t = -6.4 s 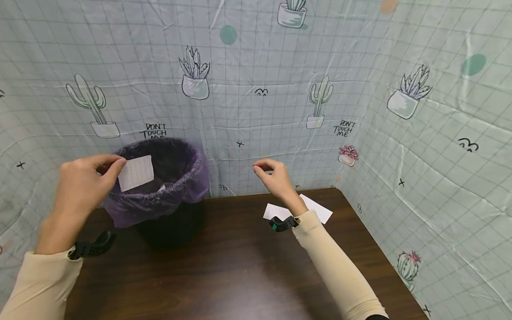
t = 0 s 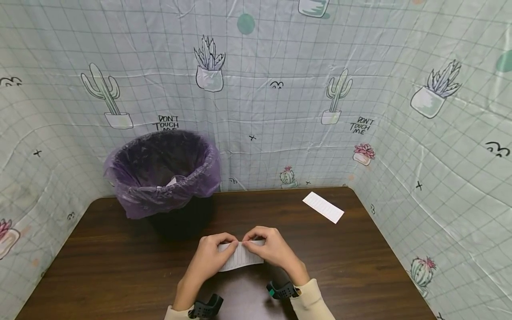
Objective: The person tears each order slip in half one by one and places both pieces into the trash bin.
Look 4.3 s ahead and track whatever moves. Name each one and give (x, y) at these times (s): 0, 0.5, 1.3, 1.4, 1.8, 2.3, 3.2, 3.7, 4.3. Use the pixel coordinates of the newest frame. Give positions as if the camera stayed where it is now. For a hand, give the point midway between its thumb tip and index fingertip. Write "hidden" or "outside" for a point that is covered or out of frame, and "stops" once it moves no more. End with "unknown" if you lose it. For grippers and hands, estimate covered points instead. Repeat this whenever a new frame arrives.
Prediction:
white order slip: (242, 255) (241, 253) (241, 255) (241, 256) (240, 256) (240, 245) (241, 242) (244, 236) (244, 239)
left hand: (241, 241) (240, 241) (242, 243) (241, 243) (240, 241) (233, 235) (232, 231) stops
right hand: (245, 241) (245, 240) (246, 243) (246, 243) (245, 242) (252, 231) (254, 227) (260, 224) (259, 223)

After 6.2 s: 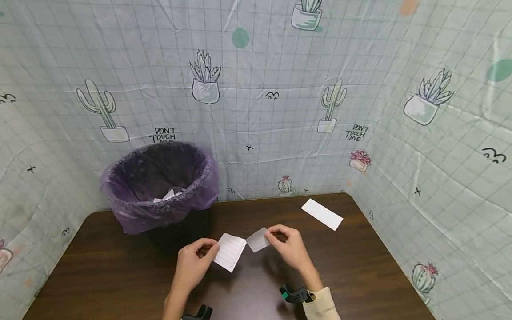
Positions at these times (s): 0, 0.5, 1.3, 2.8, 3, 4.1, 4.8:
white order slip: (244, 244) (243, 242) (262, 234) (266, 231) (265, 232) (268, 228) (256, 221)
torn half of a white order slip: hidden hidden (225, 246) (214, 242) (215, 242) (210, 241) (190, 231)
left hand: (222, 243) (220, 241) (217, 240) (205, 236) (206, 236) (200, 236) (179, 226)
right hand: (268, 232) (268, 232) (271, 229) (276, 226) (275, 227) (278, 225) (267, 215)

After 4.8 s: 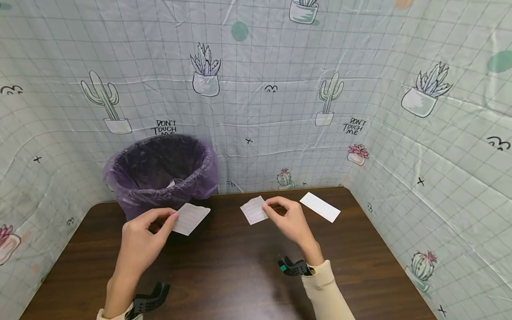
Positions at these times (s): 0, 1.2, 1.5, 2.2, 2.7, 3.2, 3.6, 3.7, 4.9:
white order slip: (254, 211) (211, 192) (203, 192) (191, 177) (188, 163) (181, 154) (177, 151) stops
torn half of a white order slip: (190, 219) (165, 173) (157, 163) (140, 157) (133, 153) (130, 155) hidden hidden hidden
left hand: (180, 214) (156, 165) (146, 158) (131, 150) (123, 145) (124, 142) (128, 147) (129, 150) (132, 169)
right hand: (265, 205) (222, 187) (215, 186) (201, 169) (197, 156) (190, 147) (186, 144) (185, 142) (178, 143)

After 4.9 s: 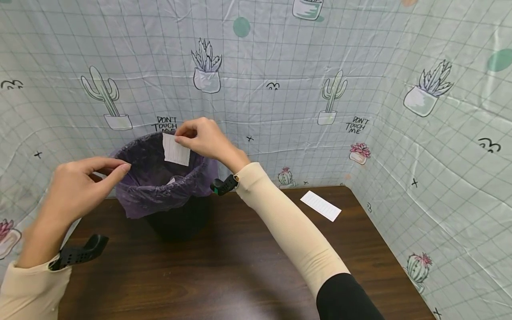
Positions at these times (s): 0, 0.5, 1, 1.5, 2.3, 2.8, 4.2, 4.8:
white order slip: (321, 205) (321, 205) (321, 205) (321, 205) (321, 205) (318, 204) (301, 211) (272, 221)
left hand: (132, 166) (136, 168) (153, 183) (181, 204) (210, 223) (223, 225) (239, 229) (247, 232)
right hand: (179, 140) (181, 142) (216, 144) (271, 161) (326, 190) (331, 199) (311, 206) (282, 215)

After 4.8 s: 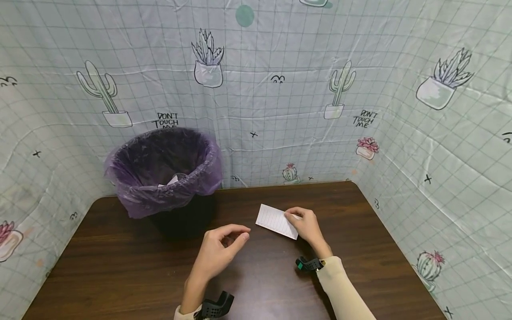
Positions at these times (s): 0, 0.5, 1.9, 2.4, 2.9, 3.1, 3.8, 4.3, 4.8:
white order slip: (278, 221) (262, 230) (249, 242) (249, 245) (249, 245) (249, 245) (248, 247) stops
left hand: (252, 232) (252, 232) (245, 227) (247, 231) (247, 233) (247, 234) (246, 235) (244, 233) (240, 231)
right hand: (287, 213) (269, 220) (255, 229) (251, 231) (250, 232) (250, 233) (249, 235) (250, 232) (255, 228)

